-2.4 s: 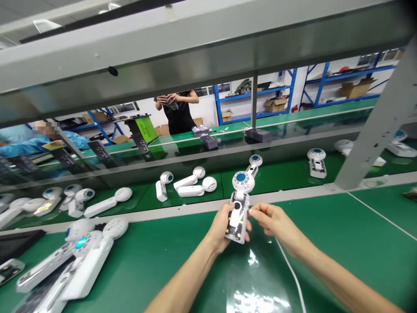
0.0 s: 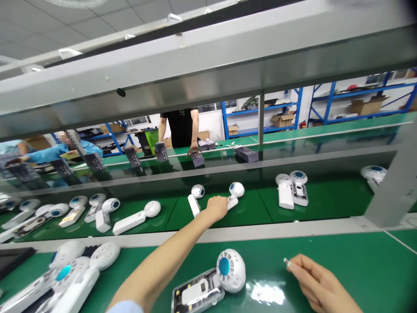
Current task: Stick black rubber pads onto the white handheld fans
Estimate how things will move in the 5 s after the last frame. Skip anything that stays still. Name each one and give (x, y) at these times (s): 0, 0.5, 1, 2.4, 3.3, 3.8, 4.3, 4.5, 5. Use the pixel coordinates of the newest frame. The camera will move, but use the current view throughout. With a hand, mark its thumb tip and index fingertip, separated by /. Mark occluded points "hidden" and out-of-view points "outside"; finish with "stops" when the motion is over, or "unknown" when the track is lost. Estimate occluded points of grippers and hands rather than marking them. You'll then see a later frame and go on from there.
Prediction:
white charging cable: (288, 263) outside outside outside outside outside outside outside hidden
white handheld fan: (231, 197) (254, 207) (258, 259) stops
white handheld fan: (195, 199) (195, 199) (211, 200) (255, 257) (246, 197) stops
white handheld fan: (137, 217) (137, 217) (137, 217) (137, 217) (187, 208) (212, 262) (210, 278) (214, 276) (243, 212)
left hand: (232, 203)/(229, 200) (247, 225)/(246, 213) (217, 198)/(213, 200) (271, 279)/(256, 250) (188, 214)/(185, 212) (215, 234)/(240, 253) (221, 248)/(228, 255) (224, 249)/(230, 254) (199, 192)/(197, 191)
right hand: (285, 255)/(297, 276) (290, 259)/(301, 280) (296, 262)/(298, 279) (257, 257)/(271, 274) unknown

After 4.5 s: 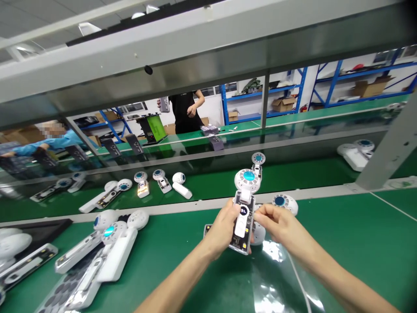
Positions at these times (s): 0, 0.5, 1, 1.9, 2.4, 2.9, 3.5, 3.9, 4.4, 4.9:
white charging cable: (295, 271) hidden hidden (280, 263) hidden hidden (272, 266) (275, 262) (299, 210) (286, 233)
white handheld fan: (244, 210) (262, 170) stops
white handheld fan: (181, 185) (181, 185) (195, 182) (227, 204) (217, 168) (245, 169) stops
white handheld fan: (162, 181) (162, 181) (162, 181) (162, 181) (162, 181) (201, 172) (203, 203) (212, 205) (204, 167) (224, 163)
white handheld fan: (141, 183) (141, 183) (141, 183) (141, 183) (141, 183) (141, 183) (141, 183) (141, 183) (141, 183) (200, 175)
left hand: (243, 203)/(246, 209) (210, 169)/(208, 169) (198, 184)/(200, 185) (241, 222)/(236, 201) (214, 170)/(209, 169) (204, 174)/(203, 175) (231, 202)/(232, 198) (235, 227)/(232, 196) (217, 176)/(206, 167) (205, 177)/(203, 178)

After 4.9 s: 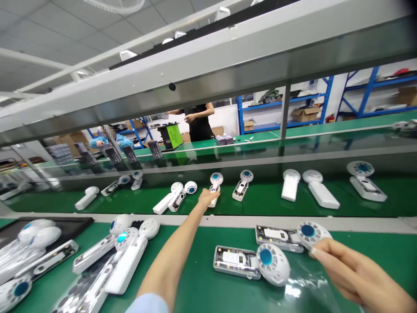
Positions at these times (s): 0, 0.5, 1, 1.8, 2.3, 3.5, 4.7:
white charging cable: (323, 279) outside outside (316, 281) (321, 263) outside hidden
white handheld fan: (214, 189) (225, 238) (238, 234) (233, 171) (310, 194) stops
white handheld fan: (183, 195) (183, 195) (183, 195) (183, 195) (217, 191) (244, 235) (264, 187)
white handheld fan: (168, 198) (168, 198) (168, 198) (168, 198) (168, 198) (168, 198) (225, 193)
left hand: (219, 189)/(217, 190) (239, 212)/(245, 219) (254, 257)/(248, 215) (233, 182)/(223, 172) (217, 194)/(221, 198) (254, 242)/(257, 237) (227, 192)/(230, 196)

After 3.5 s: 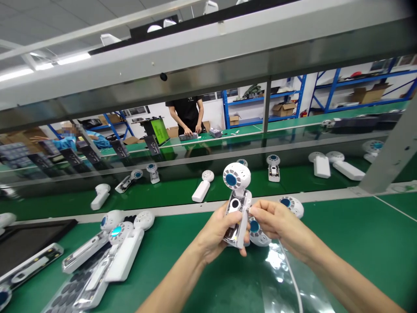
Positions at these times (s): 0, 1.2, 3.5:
white charging cable: (291, 271) hidden (248, 215)
white handheld fan: (237, 204) (318, 171) (318, 171)
white handheld fan: (203, 186) (216, 182) (249, 171)
white handheld fan: (153, 173) (153, 173) (199, 182)
left hand: (245, 213)/(246, 211) (218, 182)/(220, 185) (210, 197)/(209, 191)

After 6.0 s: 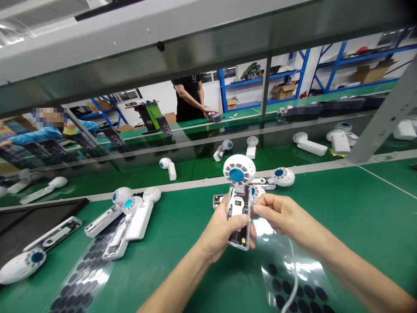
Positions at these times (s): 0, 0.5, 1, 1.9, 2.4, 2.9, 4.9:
white charging cable: (295, 265) outside outside (303, 270) (309, 296) (310, 304) (303, 212)
white handheld fan: (239, 200) (239, 239) (279, 228) (278, 238) (270, 231) (270, 236) (278, 138)
white handheld fan: (169, 168) (169, 168) (169, 168) (169, 168) (169, 168) (169, 168) (235, 146)
round black rubber pad: hidden hidden hidden (274, 206) (275, 238) (276, 241) hidden
left hand: (252, 219)/(246, 204) (247, 236)/(236, 222) (273, 239)/(265, 214) (285, 268)/(278, 232) (282, 263)/(276, 229) (286, 261)/(278, 230) (234, 150)/(236, 157)
right hand: (252, 205)/(261, 218) (311, 265)/(320, 279) (279, 261)/(278, 264) (277, 205)/(277, 210) (281, 233)/(278, 246) (283, 238)/(279, 249) (292, 207)/(295, 223)

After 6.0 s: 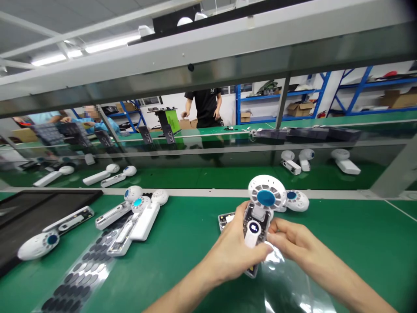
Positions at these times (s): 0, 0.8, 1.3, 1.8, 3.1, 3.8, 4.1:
white charging cable: (271, 235) outside outside outside outside outside outside
white handheld fan: (232, 223) (232, 223) (272, 236) (292, 248) (273, 239) (271, 240) (269, 239)
white handheld fan: (259, 222) (222, 168) stops
round black rubber pad: hidden hidden hidden outside (277, 252) (276, 252) (271, 247)
left hand: (269, 246)/(260, 206) (235, 192)/(233, 188) (264, 234)/(254, 231) (288, 250)/(278, 246) (287, 278)/(276, 243) (283, 263)/(274, 238) (275, 246)/(272, 239)

